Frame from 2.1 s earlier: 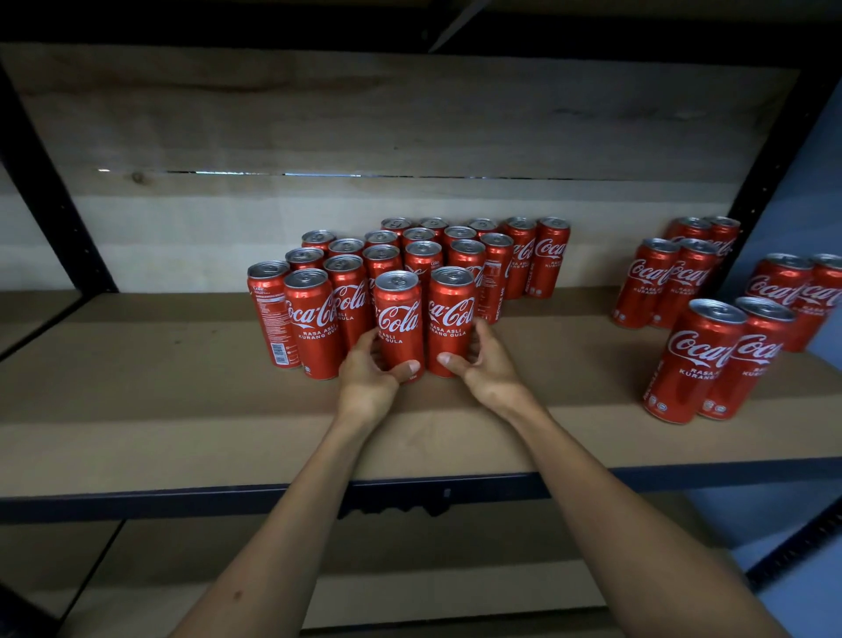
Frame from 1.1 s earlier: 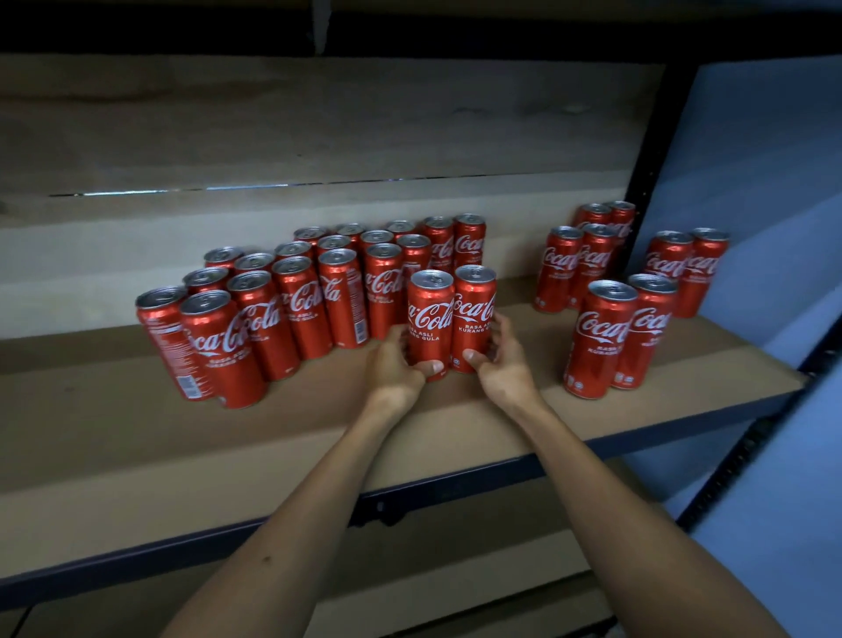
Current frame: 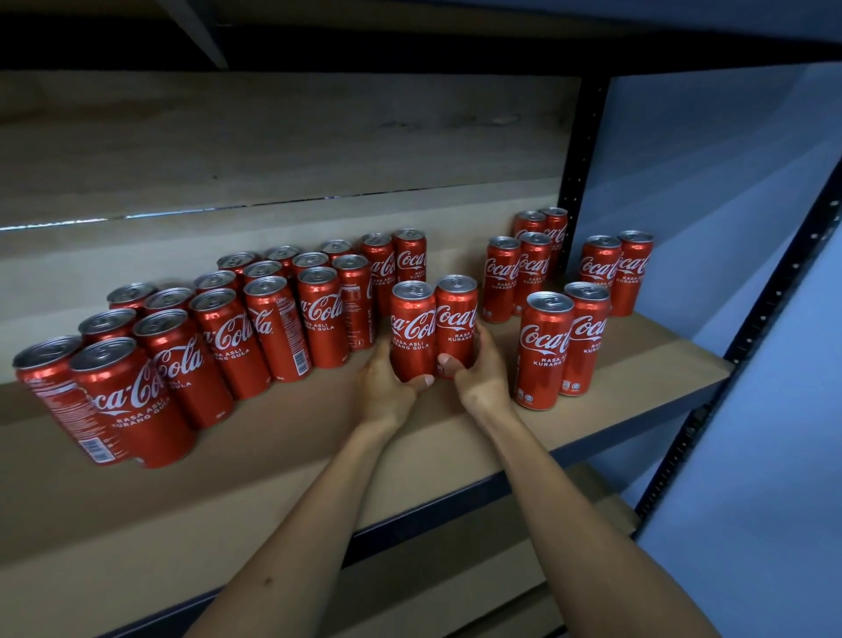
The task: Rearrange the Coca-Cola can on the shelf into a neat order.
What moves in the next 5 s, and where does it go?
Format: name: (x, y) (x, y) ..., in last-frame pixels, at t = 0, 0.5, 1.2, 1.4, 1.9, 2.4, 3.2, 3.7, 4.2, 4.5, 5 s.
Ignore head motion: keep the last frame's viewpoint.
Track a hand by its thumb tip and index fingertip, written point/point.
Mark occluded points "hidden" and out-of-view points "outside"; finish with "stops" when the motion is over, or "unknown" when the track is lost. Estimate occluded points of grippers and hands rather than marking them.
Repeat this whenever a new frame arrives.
red Coca-Cola can: (380, 270) (380, 270) (380, 270) (380, 270) (380, 270) (380, 270) (380, 270) (380, 270) (382, 268) (399, 267) (403, 269)
red Coca-Cola can: (410, 257) (410, 257) (410, 257) (410, 257) (410, 257) (410, 257) (410, 257) (410, 257) (413, 260) (429, 259) (434, 261)
left hand: (436, 379)/(403, 336) (433, 380)/(400, 339) (424, 380)/(394, 341) (427, 379)/(393, 344) (428, 379)/(394, 345) (428, 382)/(393, 345) (360, 228)/(361, 211) (383, 235)/(379, 218) (387, 254)/(383, 239) (404, 249)/(395, 236) (407, 255)/(400, 240)
right hand: (436, 355)/(461, 319) (447, 354)/(465, 324) (448, 361)/(466, 325) (447, 361)/(466, 326) (445, 362)/(465, 328) (444, 363)/(464, 328) (408, 214)/(410, 194) (407, 233)/(404, 214) (410, 250)/(401, 236) (424, 245)/(417, 220) (428, 245)/(427, 228)

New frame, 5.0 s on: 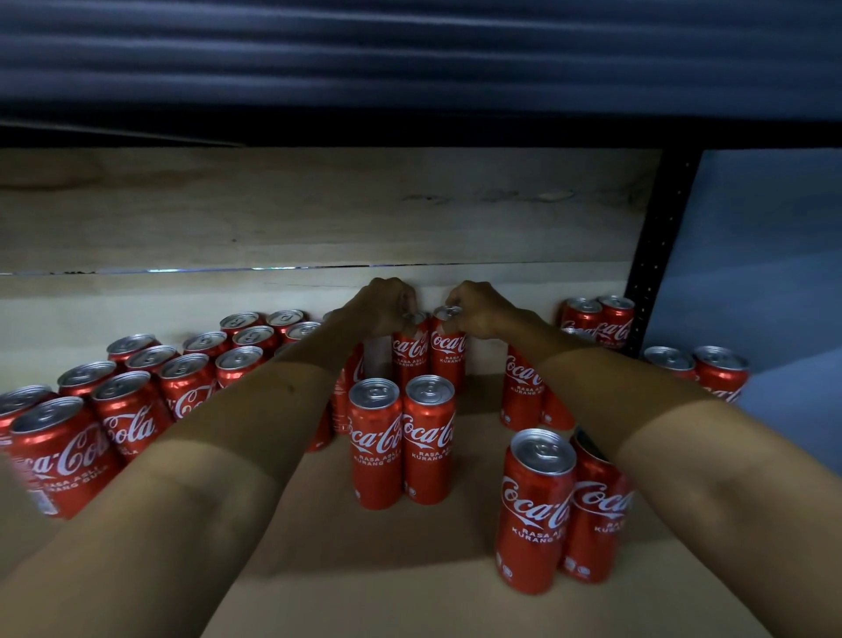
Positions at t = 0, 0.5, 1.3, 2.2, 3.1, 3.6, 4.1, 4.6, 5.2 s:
red Coca-Cola can: (410, 351) (405, 332) stops
red Coca-Cola can: (321, 428) (321, 428) (301, 401) (231, 408) (183, 488) (185, 490) (184, 498) (193, 511) (192, 511)
red Coca-Cola can: (346, 388) (346, 388) (349, 384) (287, 404) (257, 483) (260, 490) (255, 497) (239, 528) (238, 528)
left hand: (416, 336)/(412, 318) (388, 329)/(389, 307) (299, 379)/(304, 352) (221, 381)/(231, 339) (154, 474)/(164, 431) (152, 469)/(184, 425) (146, 459)/(181, 433) (150, 477)/(188, 434) (148, 478)/(184, 439)
right hand: (442, 328)/(449, 307) (430, 314)/(436, 283) (335, 359)/(334, 330) (262, 355)/(271, 332) (234, 459)/(239, 413) (216, 470)/(244, 409) (202, 474)/(232, 428) (179, 501)/(213, 445) (175, 503)/(207, 455)

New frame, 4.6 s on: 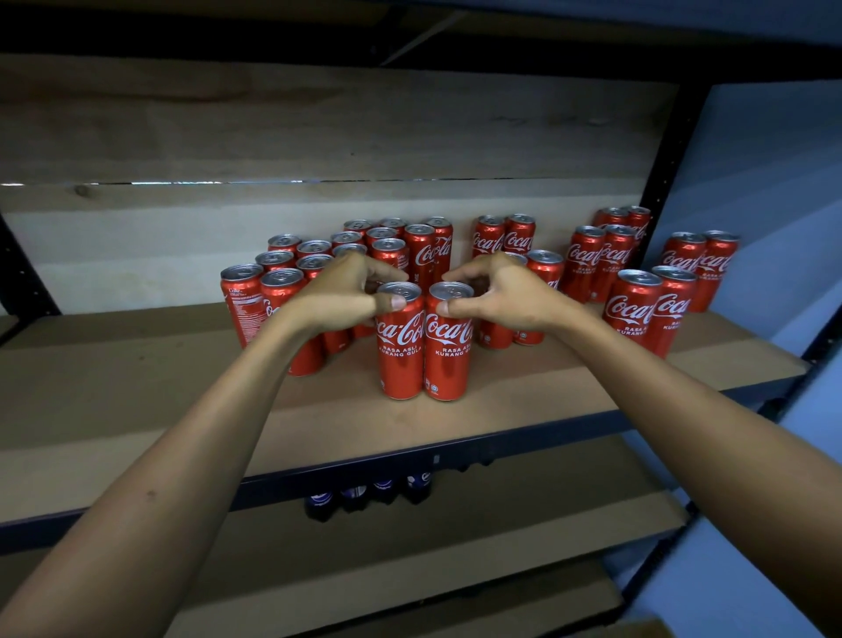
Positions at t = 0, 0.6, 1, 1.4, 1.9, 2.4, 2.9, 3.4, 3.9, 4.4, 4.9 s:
red Coca-Cola can: hidden hidden hidden hidden hidden (359, 295) (360, 291) (386, 278) stops
red Coca-Cola can: (389, 255) (389, 255) (389, 255) (389, 255) (389, 255) (388, 262) (395, 263) (434, 266) stops
left hand: (402, 301)/(409, 279) (401, 301)/(409, 281) (407, 301)/(414, 282) (372, 252)/(370, 241) (362, 249)/(355, 237) (369, 269)/(364, 245) (377, 269)/(373, 232) (415, 266)/(412, 248) (412, 266)/(413, 245) (407, 260)/(412, 243) (403, 258)/(408, 244)
right hand: (440, 306)/(438, 280) (438, 307)/(438, 285) (434, 294)/(434, 273) (424, 246)/(426, 240) (387, 255)/(383, 239) (380, 257)/(383, 245) (386, 260)/(385, 239) (435, 255)/(421, 243) (441, 257)/(420, 242) (431, 256)/(418, 238) (438, 258)/(413, 239)

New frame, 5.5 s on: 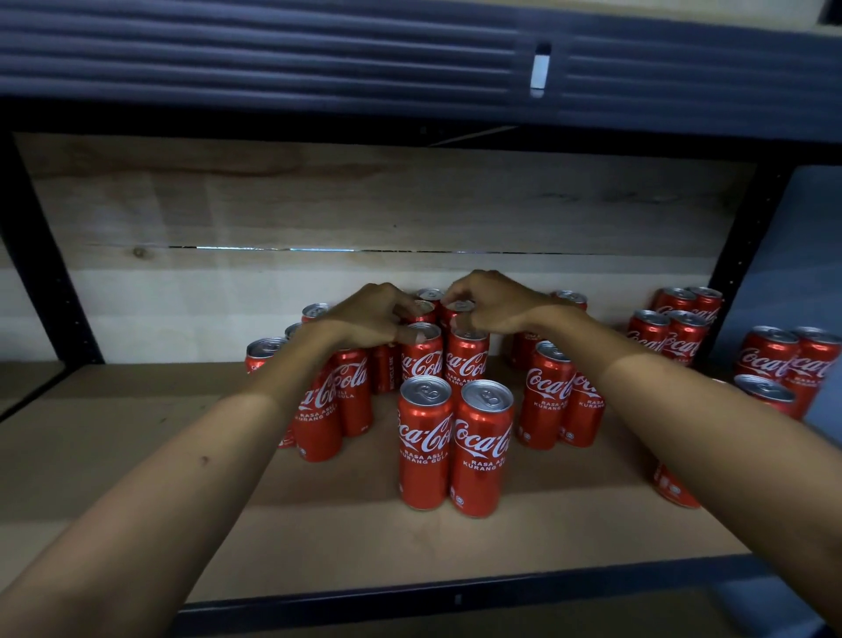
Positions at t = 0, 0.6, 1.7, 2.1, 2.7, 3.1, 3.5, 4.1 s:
red Coca-Cola can: (264, 360) (264, 360) (110, 442) (21, 468) (61, 450) (5, 472) outside (16, 410)
red Coca-Cola can: (317, 413) (317, 413) (166, 441) (122, 449) (150, 440) (97, 455) (62, 456) (62, 414)
left hand: (426, 337)/(425, 317) (279, 343)/(284, 330) (115, 416)/(93, 395) (9, 447)/(7, 416) (105, 485)/(34, 439) (0, 516)/(12, 445) (2, 534)/outside (22, 462)/(15, 414)
right hand: (454, 321)/(442, 302) (305, 356)/(303, 334) (155, 426)/(169, 390) (99, 430)/(145, 377) (145, 496)/(168, 433) (83, 514)/(128, 440) (50, 518)/(102, 439) (50, 469)/(95, 409)

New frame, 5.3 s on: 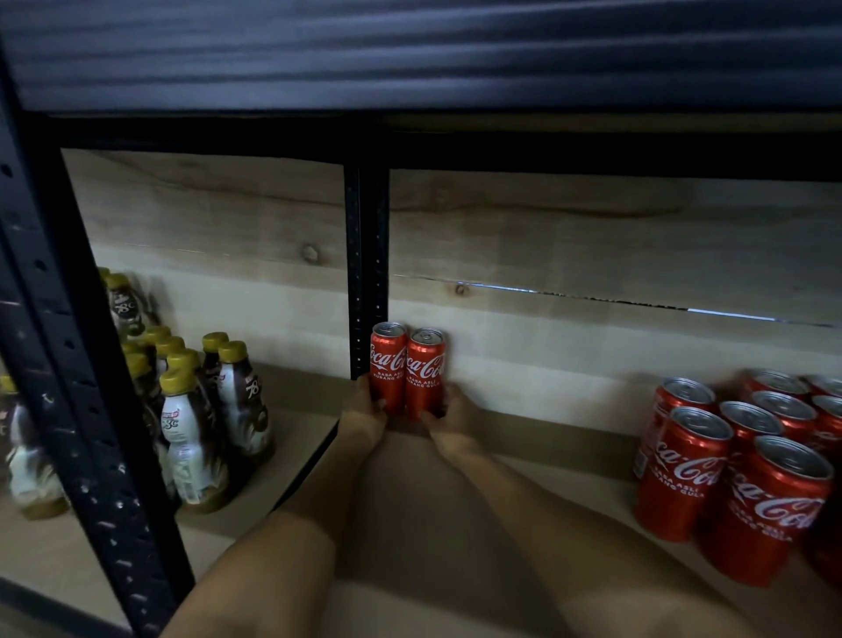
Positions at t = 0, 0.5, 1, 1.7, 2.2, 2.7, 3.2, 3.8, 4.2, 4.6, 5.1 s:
red Coca-Cola can: (683, 474) (683, 474) (683, 474) (683, 474) (683, 474) (683, 474) (679, 474) (528, 446) (465, 434) stops
red Coca-Cola can: (768, 512) (768, 512) (768, 512) (768, 512) (768, 512) (770, 512) (754, 503) (587, 464) (517, 443) stops
left hand: (378, 406)/(371, 378) (394, 402)/(377, 379) (390, 400)/(373, 378) (392, 433)/(377, 408) (518, 522)/(532, 514) (668, 547)/(614, 467) (670, 527)/(646, 473) (532, 499)/(508, 449) (474, 483)/(445, 441) (468, 483)/(442, 439) (477, 488)/(440, 437)
right hand: (415, 416)/(431, 391) (418, 406)/(435, 386) (419, 406)/(436, 386) (476, 453)/(471, 442) (620, 551)/(609, 539) (720, 560)/(767, 537) (700, 541)/(748, 510) (551, 506)/(577, 470) (486, 482)/(510, 450) (483, 481)/(509, 448) (485, 490)/(510, 452)

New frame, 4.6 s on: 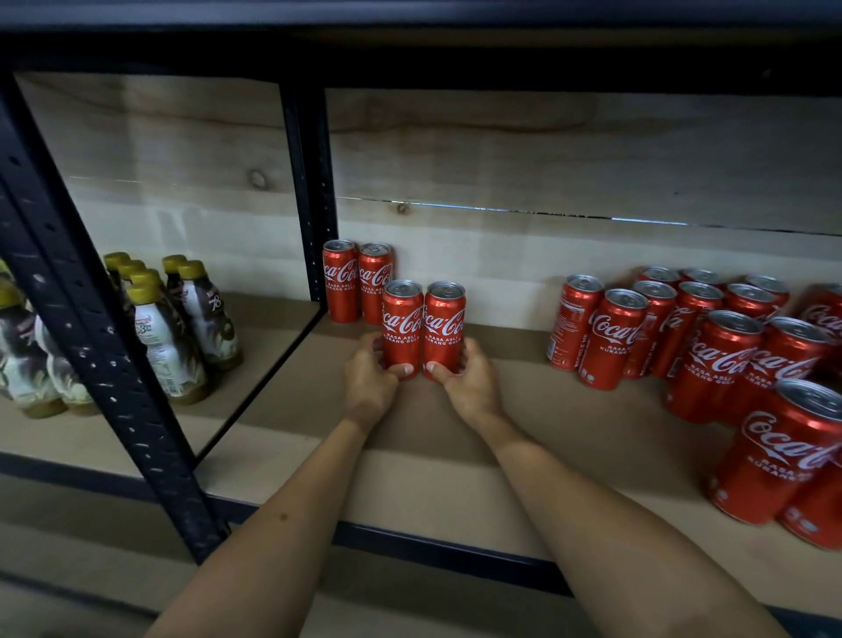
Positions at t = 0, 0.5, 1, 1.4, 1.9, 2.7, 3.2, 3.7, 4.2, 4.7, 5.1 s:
red Coca-Cola can: (574, 321) (574, 321) (574, 321) (574, 321) (584, 318) (531, 372) (369, 412) (295, 422) (285, 421) (279, 420) (277, 420)
red Coca-Cola can: (612, 338) (612, 338) (612, 338) (612, 338) (631, 334) (584, 376) (426, 418) (352, 420) (341, 423) (334, 430) (331, 433)
left hand: (412, 371)/(389, 338) (418, 372)/(388, 337) (447, 383)/(455, 376) (538, 380)/(541, 363) (581, 359)/(558, 326) (525, 413)/(513, 372) (389, 438)/(373, 393) (304, 444)/(310, 397) (300, 452)/(289, 402) (304, 451)/(279, 400) (300, 450)/(280, 398)
right hand: (422, 366)/(446, 342) (425, 374)/(446, 345) (507, 395)/(515, 367) (601, 389)/(621, 375) (586, 371)/(621, 357) (538, 411)/(560, 379) (403, 453)/(430, 398) (358, 457)/(370, 404) (341, 458)/(372, 401) (331, 464)/(370, 411) (325, 466)/(370, 417)

